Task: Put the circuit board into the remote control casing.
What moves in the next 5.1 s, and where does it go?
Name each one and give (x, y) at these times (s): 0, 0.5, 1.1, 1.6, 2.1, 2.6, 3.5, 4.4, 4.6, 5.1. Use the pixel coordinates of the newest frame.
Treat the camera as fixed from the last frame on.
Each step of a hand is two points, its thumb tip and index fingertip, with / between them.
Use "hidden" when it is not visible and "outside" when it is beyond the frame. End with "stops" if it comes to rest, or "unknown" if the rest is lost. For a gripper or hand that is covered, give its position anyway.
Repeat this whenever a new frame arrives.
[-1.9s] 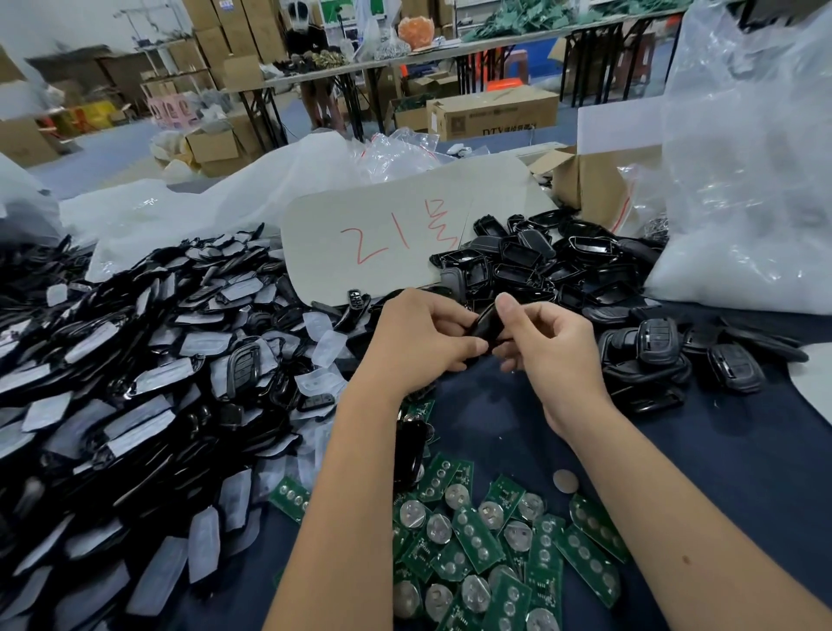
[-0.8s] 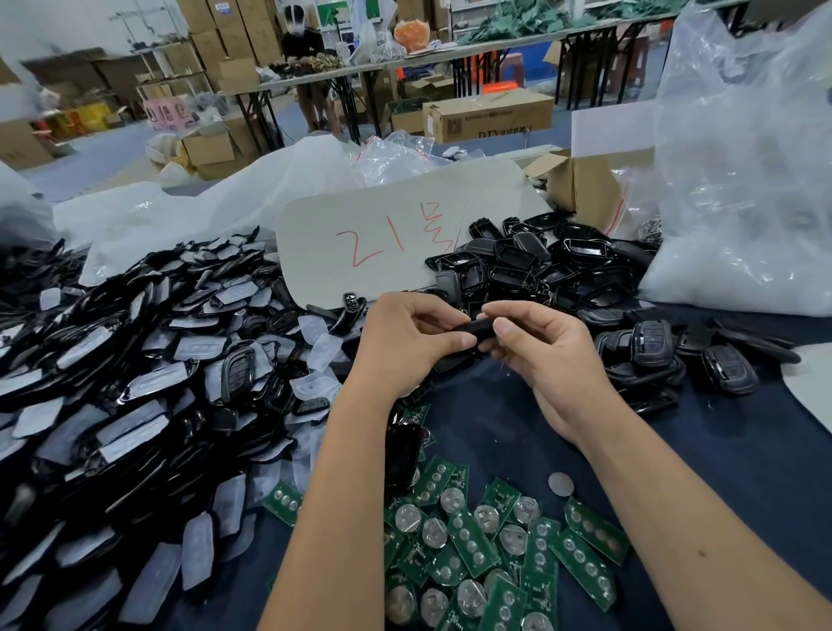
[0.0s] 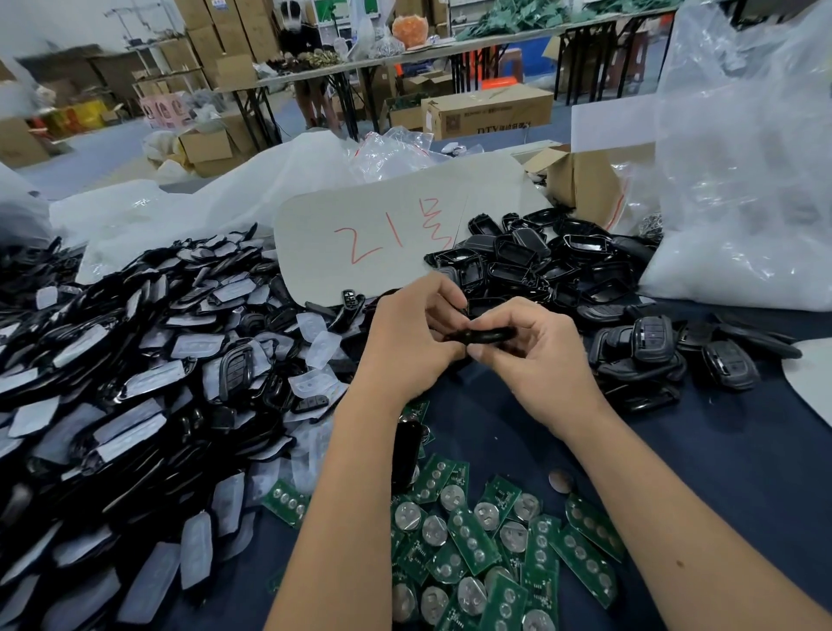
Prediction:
black assembled remote key fob: (481, 336) (483, 322) (462, 324) (465, 319) (470, 315) (474, 322) (470, 314) (532, 324) hidden hidden
left hand: (461, 353)/(461, 314) (470, 325)/(466, 319) (464, 351)/(455, 311) (459, 335)/(454, 306) (463, 320)/(463, 307) (461, 337)/(458, 318) (481, 337)/(468, 313) (554, 349)/(531, 340) (574, 362)/(561, 349) (502, 335)/(505, 331)
right hand: (469, 349)/(468, 329) (491, 320)/(483, 301) (470, 338)/(469, 310) (471, 336)/(472, 302) (489, 316)/(483, 301) (481, 328)/(477, 312) (492, 301)/(483, 328) (536, 304)/(531, 317) (572, 328)/(576, 337) (551, 317)/(537, 304)

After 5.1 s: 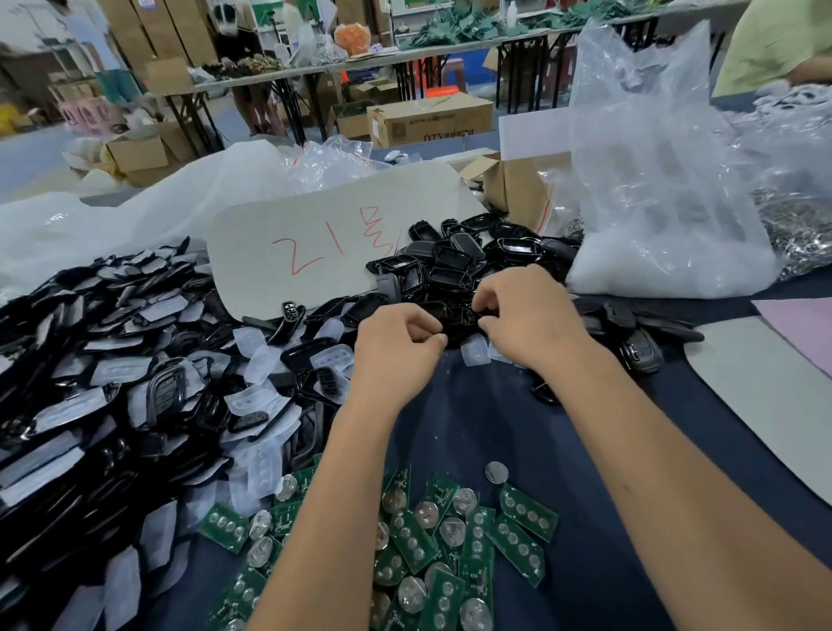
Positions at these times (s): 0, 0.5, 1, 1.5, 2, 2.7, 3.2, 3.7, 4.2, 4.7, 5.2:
black remote casing bottom half: hidden (398, 332) (381, 342) (357, 332) (371, 345) (375, 342) (373, 346) (371, 344) (145, 363) (85, 368) (199, 348)
green circuit board: hidden hidden (398, 479) (396, 473) (403, 331) (407, 328) (402, 333) (390, 338) (165, 353) (105, 357) (211, 342)
left hand: (441, 337)/(442, 334) (399, 292)/(409, 322) (363, 334)/(369, 328) (344, 335)/(352, 320) (359, 344)/(378, 330) (380, 338)/(398, 327) (388, 336)/(393, 327) (384, 341)/(388, 327) (157, 337)/(163, 328) (90, 350)/(95, 340) (211, 334)/(204, 324)
right hand: (485, 317)/(472, 306) (432, 334)/(418, 311) (451, 447)/(476, 430) (407, 454)/(427, 444) (410, 328)/(419, 333) (406, 323)/(418, 316) (401, 326)/(420, 327) (402, 327)/(431, 323) (249, 467)/(249, 447) (168, 546)/(126, 579) (260, 411)/(242, 399)

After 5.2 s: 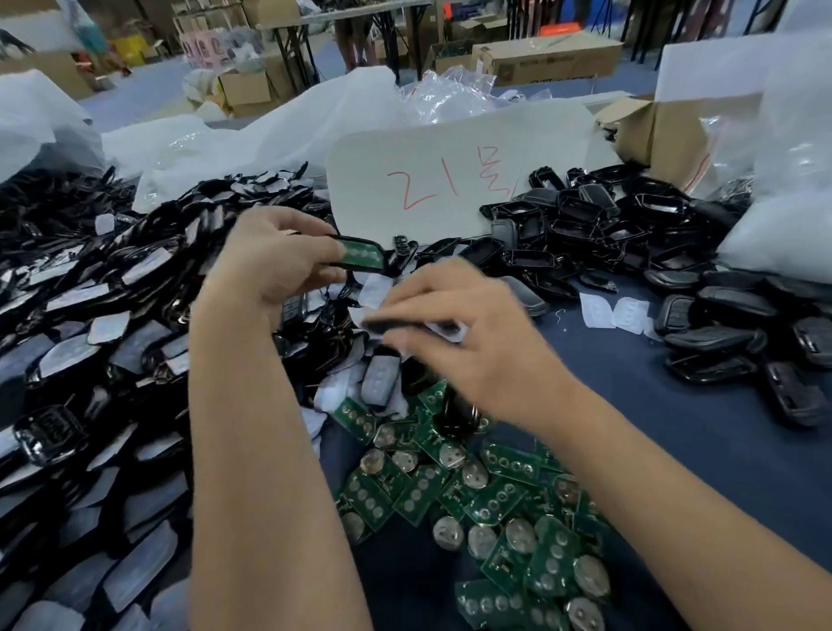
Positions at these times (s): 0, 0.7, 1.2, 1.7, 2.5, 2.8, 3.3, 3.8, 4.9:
black remote casing bottom half: (356, 255) (530, 347) stops
green circuit board: (358, 254) (530, 345) stops
black remote button cover: (403, 324) (565, 272) (565, 267) (545, 289) (562, 289) (558, 296) (550, 299) (542, 308) hidden
translucent silicone button pad: hidden hidden (543, 264) (532, 289) (560, 287) (556, 289) (548, 295) (543, 307) hidden
left hand: (339, 253)/(334, 242) (531, 279)/(542, 272) (528, 246)/(544, 268) (528, 287)/(522, 261) (526, 307)/(537, 292) (528, 305)/(534, 286) (516, 311)/(524, 296) (509, 313)/(534, 298) (204, 218)/(211, 221)
right hand: (391, 330)/(375, 316) (563, 274)/(579, 276) (560, 279)/(580, 264) (565, 280)/(558, 256) (558, 291)/(558, 262) (562, 277)/(566, 276) (556, 282)/(559, 283) (545, 298)/(555, 296) (292, 395)/(278, 397)

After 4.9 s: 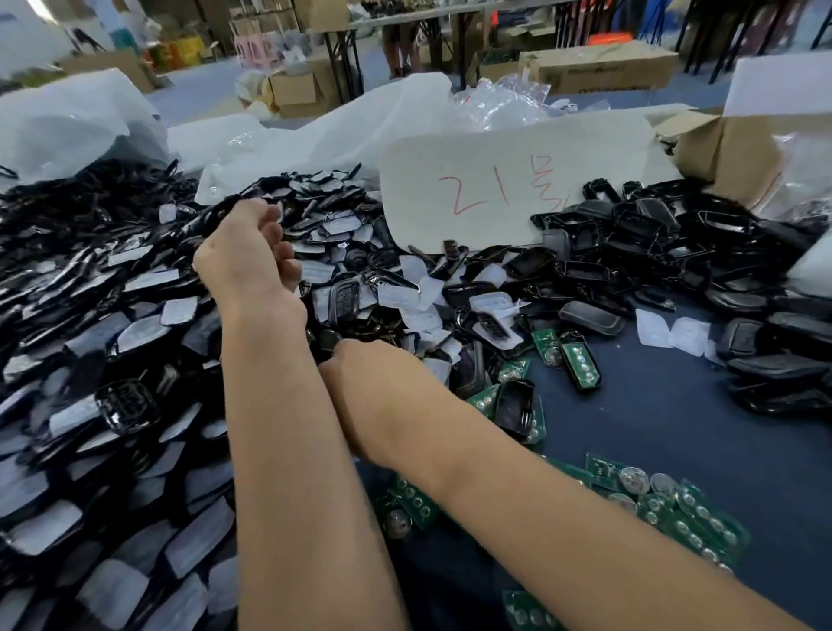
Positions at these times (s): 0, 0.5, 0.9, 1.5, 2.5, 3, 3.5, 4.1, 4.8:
black remote casing bottom half: (580, 363) (580, 363) (580, 363) (580, 363) (580, 363) (580, 363) (586, 371) (569, 303) (599, 292)
green circuit board: (580, 363) (580, 363) (580, 363) (580, 363) (580, 363) (580, 363) (587, 372) (571, 306) (600, 288)
black remote cover with silicone pad: hidden (412, 351) (667, 275) (636, 281) (611, 293) (614, 287) (648, 289) (612, 299) (614, 299)
left hand: (275, 214)/(282, 217) (352, 196)/(358, 198) (619, 293)/(643, 271) (620, 280)/(637, 267) (599, 286)/(602, 286) (606, 299)/(594, 290) (586, 365)/(567, 335) (564, 286)/(558, 289) (590, 304)/(582, 298)
right hand: (345, 389)/(329, 389) (406, 357)/(426, 353) (675, 272)/(645, 284) (647, 283)/(608, 295) (631, 296)/(629, 274) (587, 307)/(619, 266) (647, 292)/(663, 258) (621, 300)/(620, 260) (605, 302)/(624, 267)

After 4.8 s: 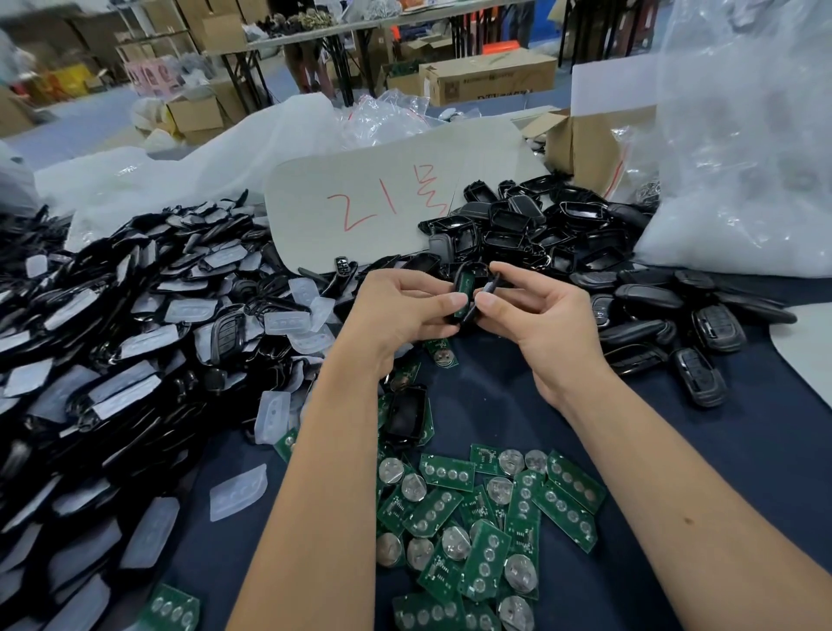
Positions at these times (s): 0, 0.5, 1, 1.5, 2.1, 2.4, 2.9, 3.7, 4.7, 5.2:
black remote casing bottom half: (464, 291) (485, 292) (480, 303) (478, 304) (484, 294) (487, 290) (486, 285) (487, 287) (477, 300) (452, 284)
left hand: (465, 302)/(457, 298) (481, 326)/(482, 301) (460, 324)/(471, 300) (458, 317)/(459, 296) (468, 306)/(467, 281) (475, 301)/(470, 278) (474, 303)/(473, 278) (476, 298)/(474, 283) (479, 311)/(476, 287) (452, 281)/(448, 285)
right hand: (477, 298)/(489, 264) (477, 293)/(500, 266) (478, 310)/(473, 282) (477, 311)/(479, 290) (493, 296)/(494, 283) (499, 290)/(495, 277) (500, 293)/(494, 271) (494, 294)/(493, 275) (491, 292)/(487, 269) (505, 288)/(489, 264)

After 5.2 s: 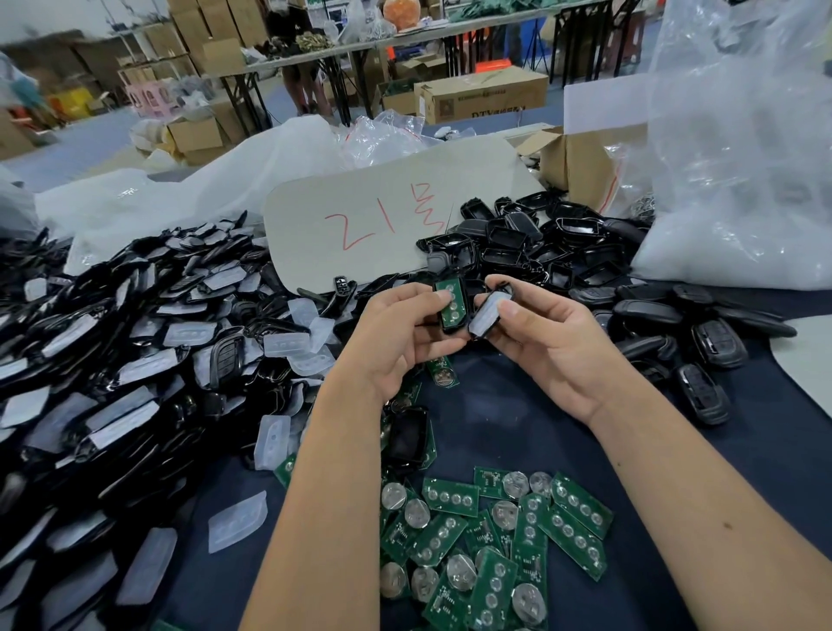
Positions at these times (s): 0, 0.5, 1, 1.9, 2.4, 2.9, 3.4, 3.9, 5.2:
black remote casing bottom half: (451, 304) (453, 305) (453, 310) (471, 304) (465, 303) (501, 314) (506, 308) (472, 329) (482, 310)
green circuit board: (451, 303) (453, 304) (453, 308) (471, 301) (465, 301) hidden hidden hidden hidden
black remote cover with silicone pad: (490, 312) (489, 310) (489, 311) (496, 309) (497, 310) (511, 303) (515, 302) (472, 325) (484, 303)
left hand: (451, 301)/(447, 304) (456, 308)/(450, 310) (455, 320)/(459, 317) (472, 317)/(469, 314) (465, 313)/(463, 310) (489, 317)/(501, 312) (499, 335)/(498, 326) (452, 318)/(454, 316) (466, 311)/(468, 292)
right hand: (504, 308)/(488, 283) (504, 305)/(490, 283) (503, 305)/(492, 282) (510, 296)/(505, 274) (505, 304)/(499, 282) (501, 301)/(513, 293) (493, 297)/(518, 298) (476, 346)/(474, 304) (494, 309)/(489, 291)

